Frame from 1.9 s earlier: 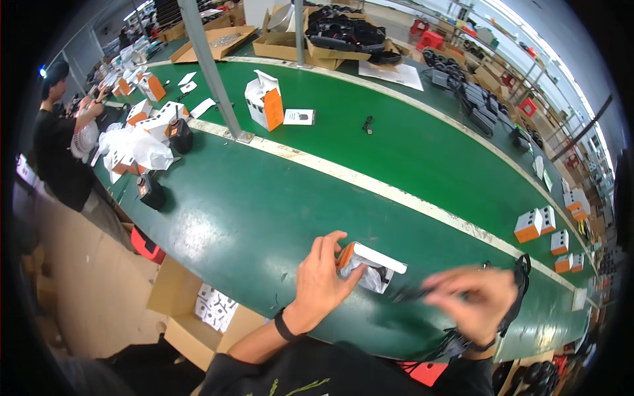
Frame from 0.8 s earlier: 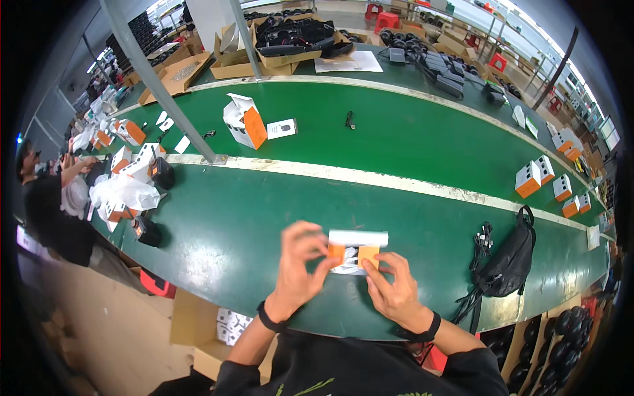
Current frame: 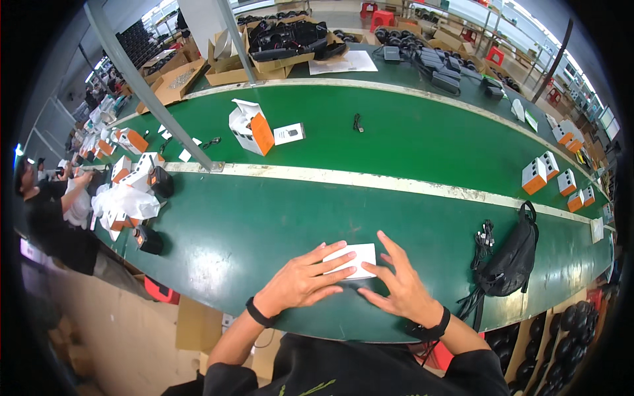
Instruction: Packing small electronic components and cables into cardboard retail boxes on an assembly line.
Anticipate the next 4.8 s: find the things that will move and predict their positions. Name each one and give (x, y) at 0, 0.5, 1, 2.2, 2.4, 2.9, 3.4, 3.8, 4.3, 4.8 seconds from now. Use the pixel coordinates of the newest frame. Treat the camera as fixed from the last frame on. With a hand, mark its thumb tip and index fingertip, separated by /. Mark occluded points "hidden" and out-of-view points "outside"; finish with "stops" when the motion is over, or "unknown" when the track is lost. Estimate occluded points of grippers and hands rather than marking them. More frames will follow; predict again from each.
white and orange retail box: (350, 261) (492, 161) (526, 171) stops
white and orange retail box: (252, 129) (252, 129) (252, 129) (252, 129) (252, 129) (282, 211) (306, 245) (303, 235) (302, 242) (290, 240)
coiled black USB cable: (358, 123) (358, 123) hidden (249, 281) (216, 288) (228, 265) (277, 250) (309, 240) (308, 237) (296, 237)
white paper leaflet: (288, 134) (307, 133) (316, 148) hidden hidden hidden hidden hidden hidden hidden
left hand: (340, 290)/(358, 267) (310, 150)/(308, 126) (321, 154)/(318, 145) (278, 274)/(256, 250) (240, 283)/(219, 269) (257, 263)/(242, 250) (283, 271)/(288, 252) (298, 248)/(296, 240) (303, 256)/(311, 243) (293, 242)/(251, 213)
right hand: (365, 284)/(364, 259) (493, 167)/(508, 157) (357, 129)/(371, 123) (297, 257)/(284, 245) (297, 146)/(333, 99) (311, 230)/(310, 196) (319, 266)/(319, 229) (316, 262)/(318, 222) (316, 259)/(328, 210) (320, 251)/(311, 240)

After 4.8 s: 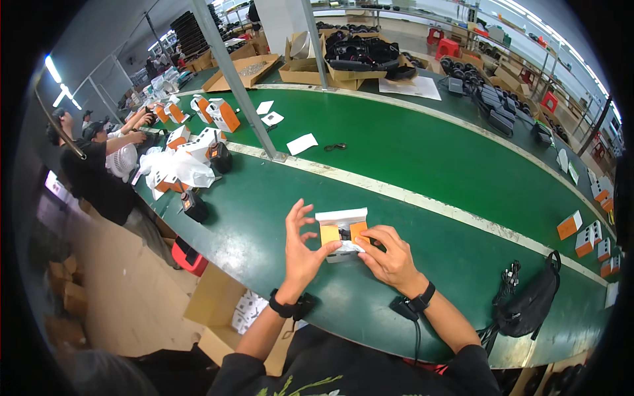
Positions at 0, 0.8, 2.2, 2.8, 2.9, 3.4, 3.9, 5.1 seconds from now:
white and orange retail box: (343, 234) (342, 232) (339, 233) (469, 179) (499, 178) (552, 202) stops
coiled black USB cable: (335, 148) (335, 148) (335, 148) (335, 148) (335, 148) hidden hidden (350, 149)
white paper leaflet: (301, 144) (301, 144) (301, 144) (335, 149) (346, 150) (288, 111) (312, 109) (233, 189)
white paper leaflet: (271, 119) (271, 119) (271, 119) (271, 119) (271, 119) (271, 119) (315, 125) (284, 219)
white paper leaflet: (265, 107) (265, 107) (265, 107) (265, 107) (265, 107) (265, 107) (313, 108) (264, 182)
left hand: (341, 239)/(309, 204) (353, 227)/(337, 210) (341, 249)/(353, 235) (350, 162)/(340, 142) (357, 160)/(342, 137) (323, 127)/(307, 118) (319, 118)/(304, 110) (255, 205)/(241, 184)
right hand: (362, 253)/(359, 240) (363, 242)/(369, 227) (366, 244)/(363, 233) (477, 189)/(490, 176) (501, 191)/(516, 180) (379, 168)/(389, 153) (390, 166)/(398, 156) (396, 162)/(395, 153)

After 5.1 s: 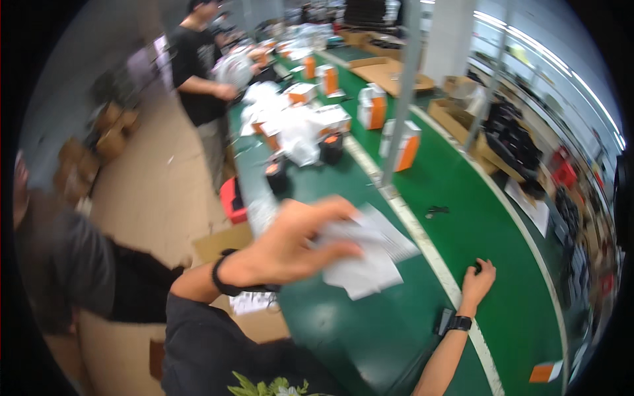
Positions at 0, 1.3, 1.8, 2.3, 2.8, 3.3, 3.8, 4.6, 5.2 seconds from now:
white and orange retail box: (400, 145) (417, 153) (440, 229) (325, 326) (334, 311) (336, 315) (332, 325) (358, 329) (549, 349)
white and orange retail box: (372, 106) (372, 106) (372, 106) (372, 106) (372, 106) (372, 106) (372, 106) (372, 106) (427, 150)
coiled black USB cable: (477, 267) (564, 370) (551, 394) (325, 365) (337, 305) hidden hidden hidden hidden
left hand: (356, 253)/(358, 221) (433, 184)/(404, 145) (435, 258)/(440, 192) (337, 342)/(320, 298) (324, 315)/(337, 308) (341, 297)/(345, 254) (330, 317)/(341, 305) (333, 333)/(358, 320) (434, 175)/(404, 136)
right hand: (476, 270)/(482, 260) (541, 354)/(543, 348) (543, 355)/(534, 339) (336, 372)/(346, 359) (352, 313)/(354, 309) (345, 327)/(354, 307) (343, 335)/(351, 330) (353, 341)/(366, 329) (536, 346)/(546, 352)

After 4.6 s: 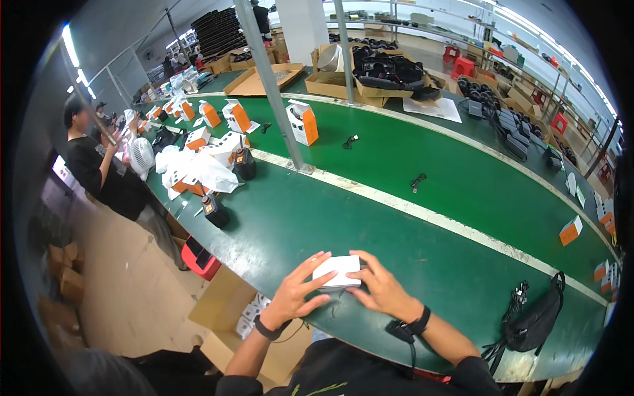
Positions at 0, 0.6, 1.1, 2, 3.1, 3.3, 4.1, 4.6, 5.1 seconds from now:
white and orange retail box: (337, 272) (518, 189) (536, 204) stops
white and orange retail box: (302, 123) (312, 121) (353, 181) (308, 274) (318, 275) (319, 272) (508, 204) (541, 210) (541, 210)
coiled black USB cable: (418, 182) (418, 182) (386, 209) (319, 260) hidden hidden hidden hidden hidden
coiled black USB cable: (350, 142) (350, 142) (350, 142) (350, 142) (350, 142) (350, 142) (350, 142) (379, 167) (408, 194)
coiled black USB cable: (266, 127) (266, 127) (266, 127) (266, 127) (266, 127) (266, 127) (266, 127) (334, 135) (376, 199)
left hand: (331, 297)/(340, 273) (331, 136)/(288, 123) (364, 212)/(341, 163) (323, 287)/(316, 277) (318, 285)/(322, 272) (318, 286)/(322, 274) (355, 193)/(353, 169) (323, 144)/(325, 145) (368, 218)/(366, 203)
right hand: (352, 292)/(351, 275) (511, 197)/(525, 195) (427, 190)/(434, 188) (336, 275)/(330, 266) (347, 278)/(340, 269) (348, 282)/(342, 272) (513, 212)/(529, 206) (399, 161)/(406, 154) (412, 181)/(412, 173)

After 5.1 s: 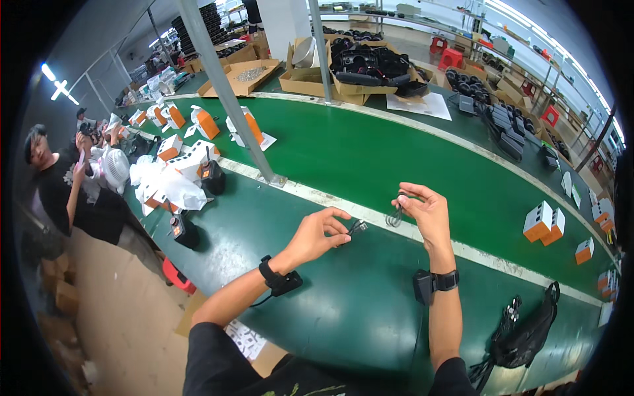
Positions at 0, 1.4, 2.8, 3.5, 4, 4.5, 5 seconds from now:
white and orange retail box: (246, 127) (296, 123) (311, 267) (311, 267) (304, 265) stops
coiled black USB cable: (396, 213) (469, 227) (314, 321) (314, 313) (306, 278) (303, 273) (303, 273)
coiled black USB cable: (357, 228) (361, 246) stops
left hand: (351, 237)/(350, 219) (313, 132)/(290, 121) (274, 282)/(243, 242) (320, 323)/(313, 315) (292, 283)/(299, 275) (296, 280)/(303, 267) (301, 278)/(307, 268)
right hand: (401, 197)/(402, 187) (465, 261)/(478, 243) (345, 304)/(347, 293) (317, 307)/(321, 297) (332, 286)/(334, 264) (326, 287)/(322, 274) (330, 286)/(321, 276)

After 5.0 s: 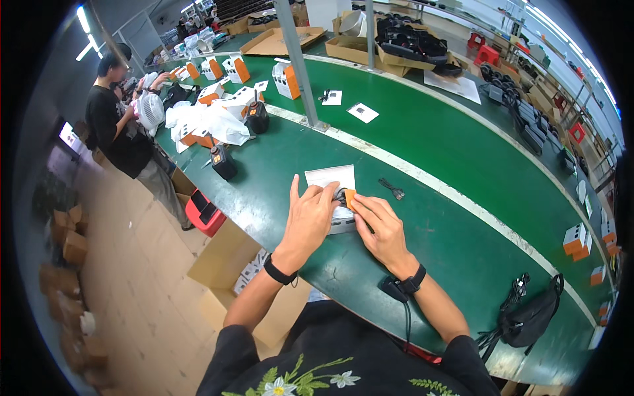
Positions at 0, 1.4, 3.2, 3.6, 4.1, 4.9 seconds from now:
white and orange retail box: (334, 200) (333, 209) (546, 217) stops
coiled black USB cable: (391, 188) (391, 188) (396, 183) (416, 174) (413, 179) (430, 172)
white paper leaflet: (363, 113) (363, 113) (363, 113) (430, 117) (431, 126) hidden
white paper leaflet: (332, 97) (332, 97) (372, 112) (420, 119) (418, 135) hidden
left hand: (334, 207)/(341, 197) (324, 218)/(334, 205) (366, 122)/(364, 111) (403, 142)/(414, 128) (410, 151)/(414, 140) (206, 250)/(194, 262)
right hand: (361, 216)/(356, 202) (354, 221)/(348, 207) (404, 199)/(405, 189) (420, 184)/(422, 178) (420, 182)/(421, 178) (429, 171)/(430, 166)

